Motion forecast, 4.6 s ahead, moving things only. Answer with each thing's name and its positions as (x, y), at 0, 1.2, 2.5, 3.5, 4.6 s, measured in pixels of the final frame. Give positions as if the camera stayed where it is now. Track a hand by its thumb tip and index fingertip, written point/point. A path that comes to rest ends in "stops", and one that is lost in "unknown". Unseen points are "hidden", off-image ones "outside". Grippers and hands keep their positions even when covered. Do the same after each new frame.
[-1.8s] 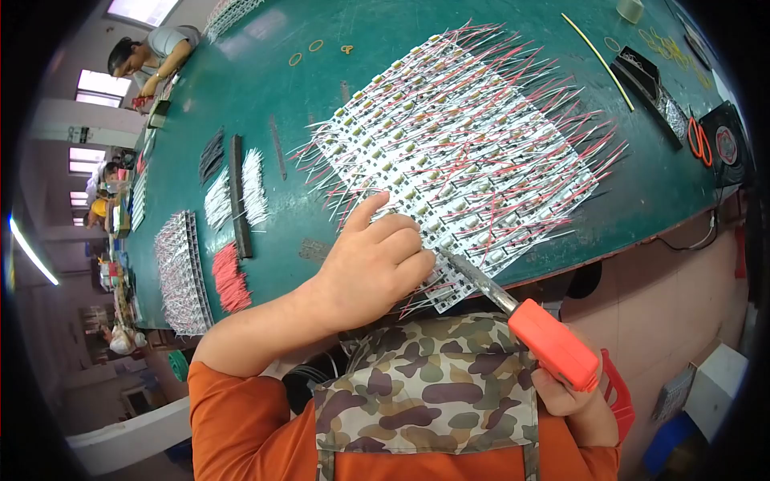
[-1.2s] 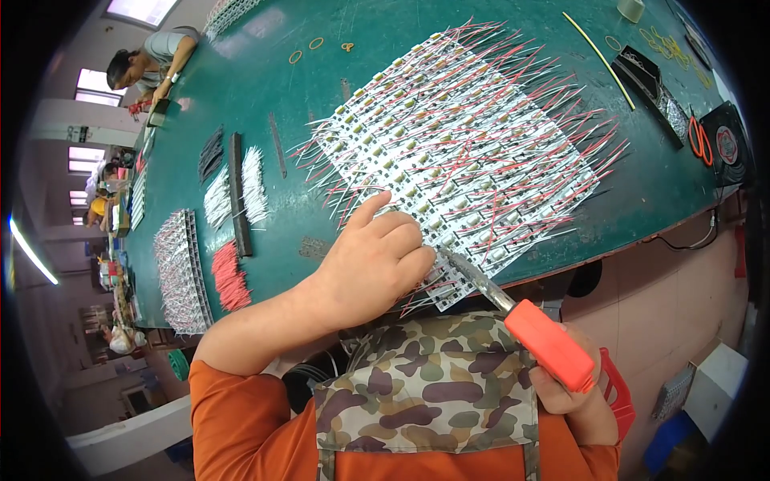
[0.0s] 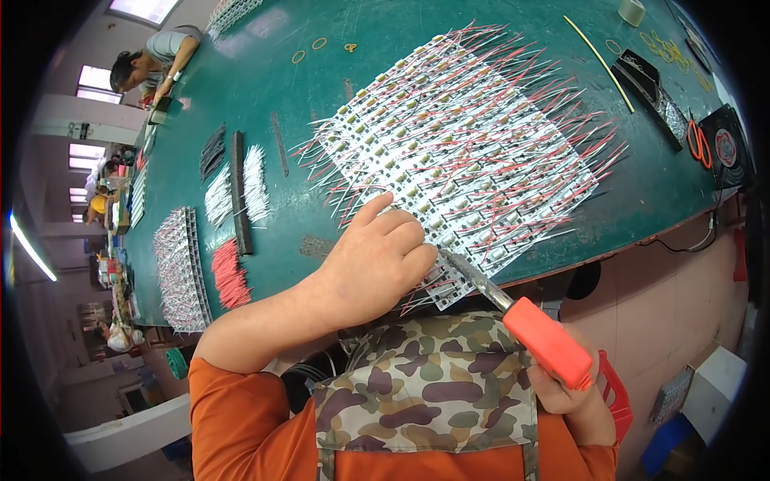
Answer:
orange soldering gun: (541, 338) (562, 345) (553, 345) stops
right hand: (530, 362)/(548, 323) (538, 386)/(549, 353) (533, 384)/(545, 352) (531, 379)/(554, 334) (535, 376)/(555, 335)

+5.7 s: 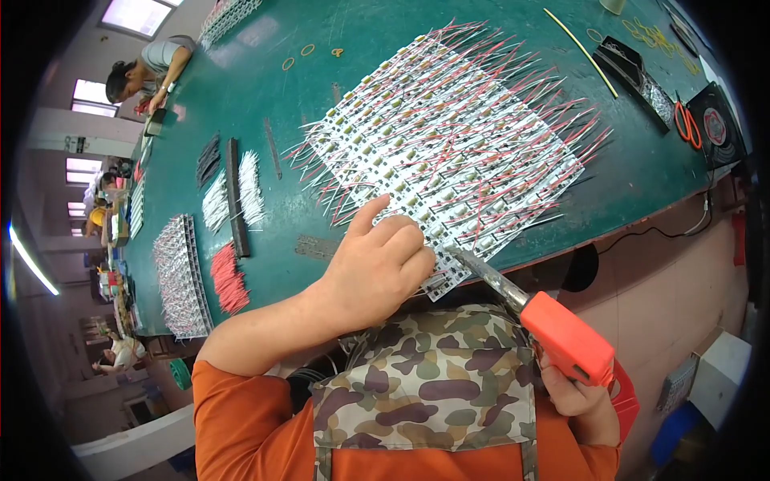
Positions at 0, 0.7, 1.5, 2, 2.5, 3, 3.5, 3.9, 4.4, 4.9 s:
orange soldering gun: (561, 333) (546, 339) (543, 341) (541, 341) (556, 340) (563, 345) (552, 347) (551, 345) (550, 348) (560, 347)

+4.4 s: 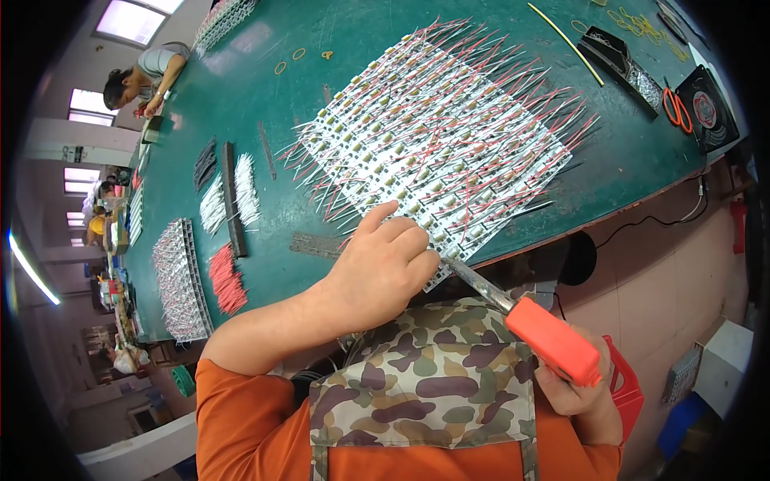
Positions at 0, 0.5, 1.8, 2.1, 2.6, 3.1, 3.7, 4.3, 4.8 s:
orange soldering gun: (546, 337) (557, 336) (555, 341) (555, 341) (551, 342) (547, 344) (544, 346) (568, 342) (608, 325)
left hand: (412, 271)/(427, 260) (413, 271)/(428, 261) (416, 274)/(435, 265) (416, 276)/(435, 267) (419, 276)/(437, 267) (417, 278)/(436, 268) (418, 277)/(434, 267) (416, 277)/(432, 268) (401, 294)/(420, 284)
right hand: (538, 368)/(554, 328) (543, 371)/(559, 326) (540, 375)/(556, 334) (540, 375)/(557, 333) (535, 376)/(550, 339) (533, 375)/(551, 336) (532, 373)/(549, 336) (546, 376)/(556, 345) (578, 359)/(584, 331)

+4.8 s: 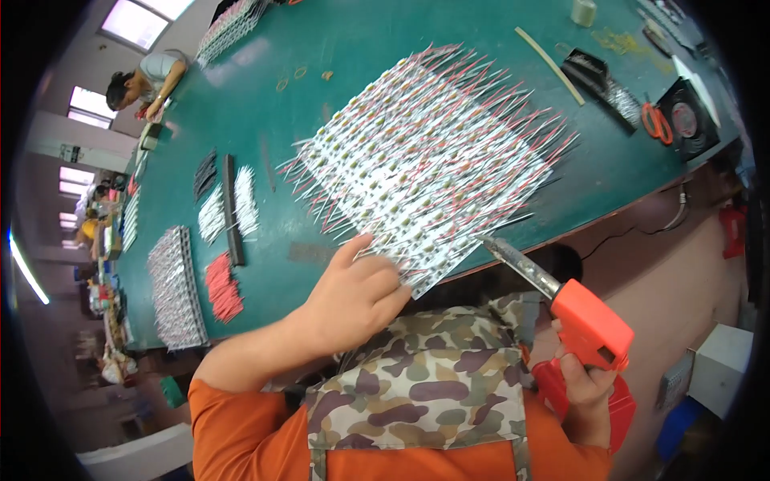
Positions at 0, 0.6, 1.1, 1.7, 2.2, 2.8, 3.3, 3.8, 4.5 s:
orange soldering gun: (587, 322) (659, 134) (639, 119) (646, 110) (639, 122) stops
thin wooden stick: (552, 64) (552, 64) (552, 64) (552, 64) (544, 62) (604, 298) (527, 290) (520, 287) (504, 283)
left hand: (389, 302)/(407, 292) (346, 283)/(356, 281) (330, 274)/(328, 271) (330, 274)/(326, 271) (324, 262)/(323, 258) (352, 223)/(353, 213) (409, 259)/(419, 222) stops
right hand: (561, 358)/(565, 331) (667, 144)/(647, 133) (646, 123)/(632, 133) (608, 111)/(624, 111) (582, 96)/(581, 94) (576, 309)/(580, 302) (557, 339)/(558, 321) (553, 342)/(551, 326) (545, 336)/(539, 320)

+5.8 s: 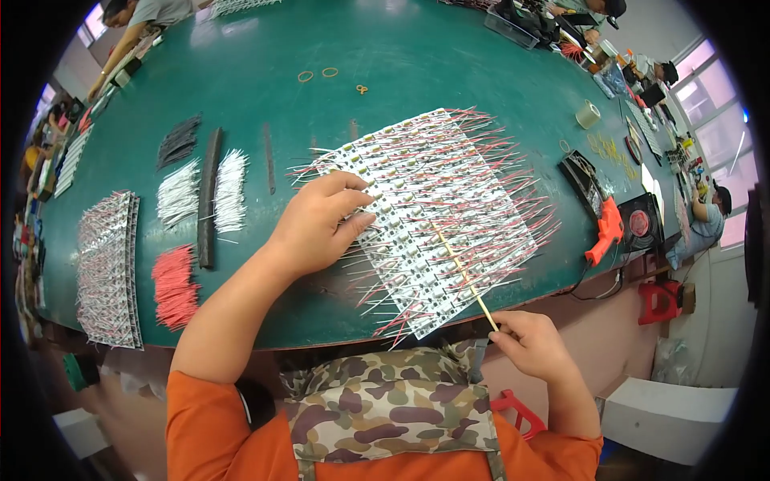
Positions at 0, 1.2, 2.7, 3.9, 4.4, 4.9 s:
thin wooden stick: (464, 275) (448, 236) (440, 244) (430, 243) (438, 248) (437, 240)
right hand: (495, 335)/(491, 314) (485, 297)/(491, 293) (484, 302)/(480, 290) (467, 315)/(461, 295) (474, 312)/(468, 291) (474, 304)/(467, 290)

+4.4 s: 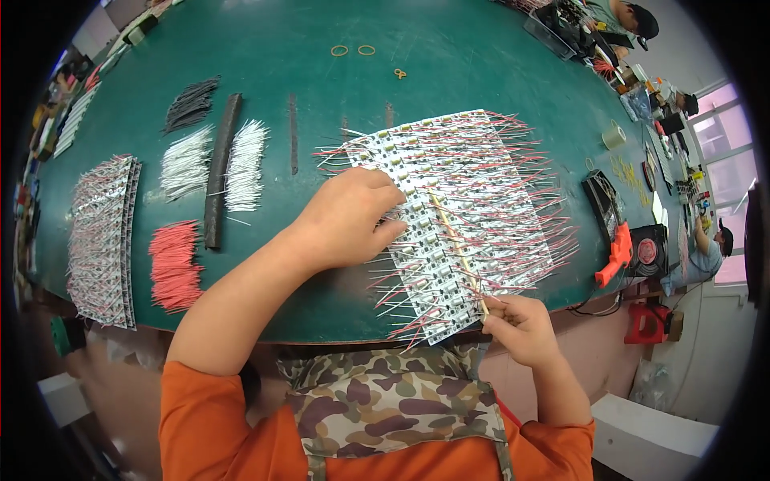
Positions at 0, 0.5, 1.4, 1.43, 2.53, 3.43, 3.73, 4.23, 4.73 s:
thin wooden stick: (457, 250) (457, 242) (441, 235) (441, 235) (512, 269) (495, 275) (512, 255) (523, 247) (507, 249)
left hand: (396, 226)/(397, 201) (397, 227)/(398, 202) (381, 211)/(388, 176) (381, 209)/(388, 174) (437, 274)/(452, 251) (412, 343)/(437, 315) (422, 339)/(427, 297) (465, 319)/(472, 247) (456, 346)/(460, 265)
right hand: (485, 319)/(481, 297) (486, 311)/(480, 296) (466, 314)/(461, 287) (466, 314)/(461, 288) (522, 343)/(525, 322) (506, 341)/(511, 323) (513, 329)/(519, 310) (515, 323)/(520, 303) (514, 321)/(518, 303)

